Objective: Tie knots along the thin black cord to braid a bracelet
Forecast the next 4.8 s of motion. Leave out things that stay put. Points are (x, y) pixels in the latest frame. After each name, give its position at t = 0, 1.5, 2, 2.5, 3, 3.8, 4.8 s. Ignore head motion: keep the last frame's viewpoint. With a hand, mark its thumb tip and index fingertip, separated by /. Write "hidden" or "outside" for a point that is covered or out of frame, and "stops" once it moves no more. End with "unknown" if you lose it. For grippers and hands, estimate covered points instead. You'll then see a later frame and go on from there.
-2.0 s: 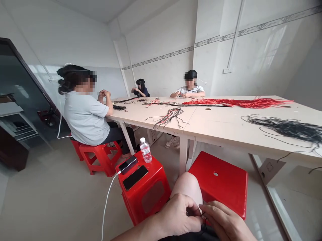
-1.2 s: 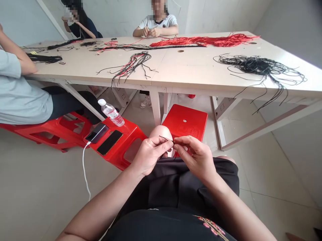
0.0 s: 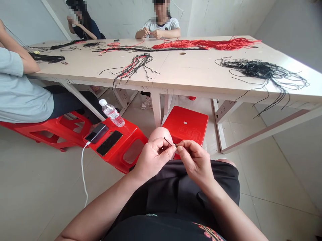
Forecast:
thin black braided cord: (175, 145) (171, 156) (175, 148) (181, 150) (175, 147) (182, 148) (184, 152)
left hand: (177, 148)/(174, 152) (166, 159)/(170, 161) (175, 153)/(175, 155) (176, 153)/(176, 156) (179, 143)/(178, 146) (186, 148)/(180, 150) (182, 154)/(183, 157)
right hand: (179, 148)/(178, 152) (173, 157)/(175, 164) (181, 151)/(174, 141) (189, 147)/(185, 148) (183, 150)/(180, 147) (185, 150)/(184, 154) (187, 152)/(188, 160)

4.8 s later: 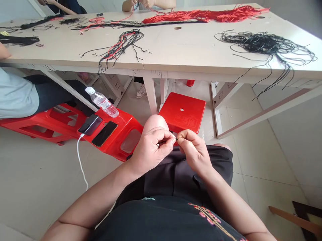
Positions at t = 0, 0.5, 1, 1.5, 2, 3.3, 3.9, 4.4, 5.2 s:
thin black braided cord: (176, 139) (168, 138) (168, 154) (172, 138) (172, 139) (172, 140) (174, 145) stops
left hand: (174, 140)/(175, 143) (166, 139)/(173, 138) (164, 156)/(163, 158) (169, 141)/(172, 137) (169, 141)/(169, 144) (166, 141)/(168, 144) (170, 145)/(168, 148) (171, 147)/(173, 140) (169, 146)/(171, 139)
right hand: (179, 138)/(181, 146) (171, 140)/(171, 145) (169, 151)/(170, 155) (177, 138)/(175, 142) (175, 139)/(174, 144) (174, 138)/(174, 144) (179, 140)/(176, 145) (177, 142)/(176, 143) (182, 145)/(179, 140)

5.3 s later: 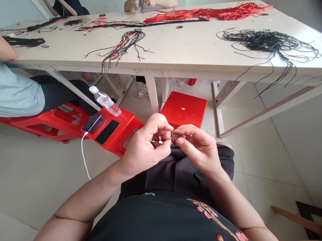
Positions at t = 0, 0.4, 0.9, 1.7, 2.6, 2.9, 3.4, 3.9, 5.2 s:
thin black braided cord: (174, 139) (172, 139) (171, 139) (175, 142) (174, 136) (174, 136) (175, 137) (175, 138) (176, 132)
left hand: (169, 142)/(171, 132) (170, 142)/(171, 132) (170, 141)/(166, 135) (176, 144)/(165, 139) (172, 138)/(169, 136) (173, 139)/(170, 135) (174, 140)/(171, 134) (175, 140)/(173, 136) (176, 138)/(174, 134)
right hand: (179, 141)/(176, 135) (177, 140)/(174, 143) (176, 140)/(175, 143) (177, 140)/(179, 143) (180, 140)/(176, 139) (179, 139)/(178, 142) (180, 139)/(179, 144) (178, 143)/(178, 142) (175, 141)/(173, 139)

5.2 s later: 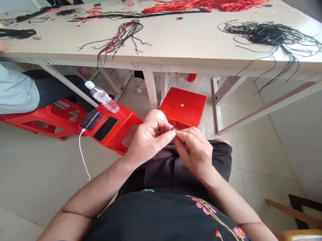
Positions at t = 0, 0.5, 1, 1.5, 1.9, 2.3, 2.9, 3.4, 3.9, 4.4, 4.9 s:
thin black braided cord: (174, 129) (171, 133) (172, 136) (174, 133) (176, 137) (175, 134) (177, 134) (172, 134) (159, 133) (150, 128) (169, 139)
left hand: (174, 134)/(172, 130) (169, 137)/(167, 133) (172, 140)/(173, 136) (168, 137)/(165, 138) (177, 143)/(178, 136) (173, 136)/(169, 128) (172, 136)/(163, 130) (167, 133)/(170, 125) (138, 122)/(142, 117) (115, 123)/(119, 116) (172, 143)/(177, 135)
right hand: (174, 137)/(171, 135) (177, 137)/(173, 137) (178, 135)/(175, 136) (186, 133)/(183, 135) (178, 142)/(176, 120) (180, 136)/(177, 140) (189, 130)/(184, 128) (181, 134)/(179, 132) (184, 135)/(184, 131) (188, 132)/(187, 128) (177, 140)/(178, 133)

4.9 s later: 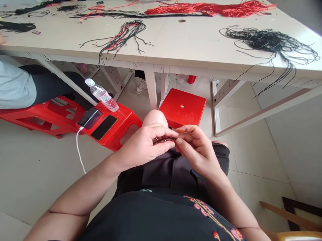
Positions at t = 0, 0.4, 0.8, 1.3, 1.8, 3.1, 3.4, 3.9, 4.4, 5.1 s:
thin black braided cord: (170, 139) (175, 143) (181, 144) (177, 140) (174, 138) (183, 138) (182, 136) (175, 139) (179, 137) (179, 145)
left hand: (173, 144)/(178, 136) (170, 146)/(170, 148) (177, 147)/(174, 146) (175, 140)/(176, 139) (176, 141)/(175, 139) (179, 137)/(176, 142) (178, 138)/(177, 136) (171, 139)/(173, 143) (174, 138)/(176, 138) (174, 147)/(172, 153)
right hand: (178, 141)/(179, 134) (178, 143)/(176, 135) (185, 138)/(186, 136) (180, 140)/(180, 141) (179, 141)/(179, 143) (186, 139)/(188, 144) (186, 137)/(187, 143) (178, 140)/(180, 144) (183, 138)/(185, 141) (181, 143)/(185, 149)

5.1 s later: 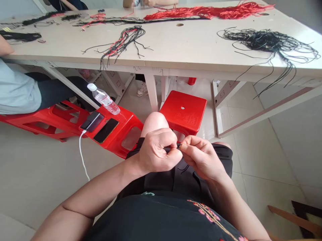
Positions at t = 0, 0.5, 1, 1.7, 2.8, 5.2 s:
thin black braided cord: (179, 147) (173, 142) (158, 153) (156, 150) (158, 154) hidden
left hand: (174, 149)/(172, 155) (169, 144)/(177, 142) (158, 153)/(161, 152) (151, 150)/(156, 156) (153, 153)/(158, 157) (163, 147)/(165, 151)
right hand: (180, 144)/(185, 151) (174, 146)/(172, 145) (158, 157)/(160, 158) (155, 153)/(161, 157) (157, 155)/(163, 159) unknown

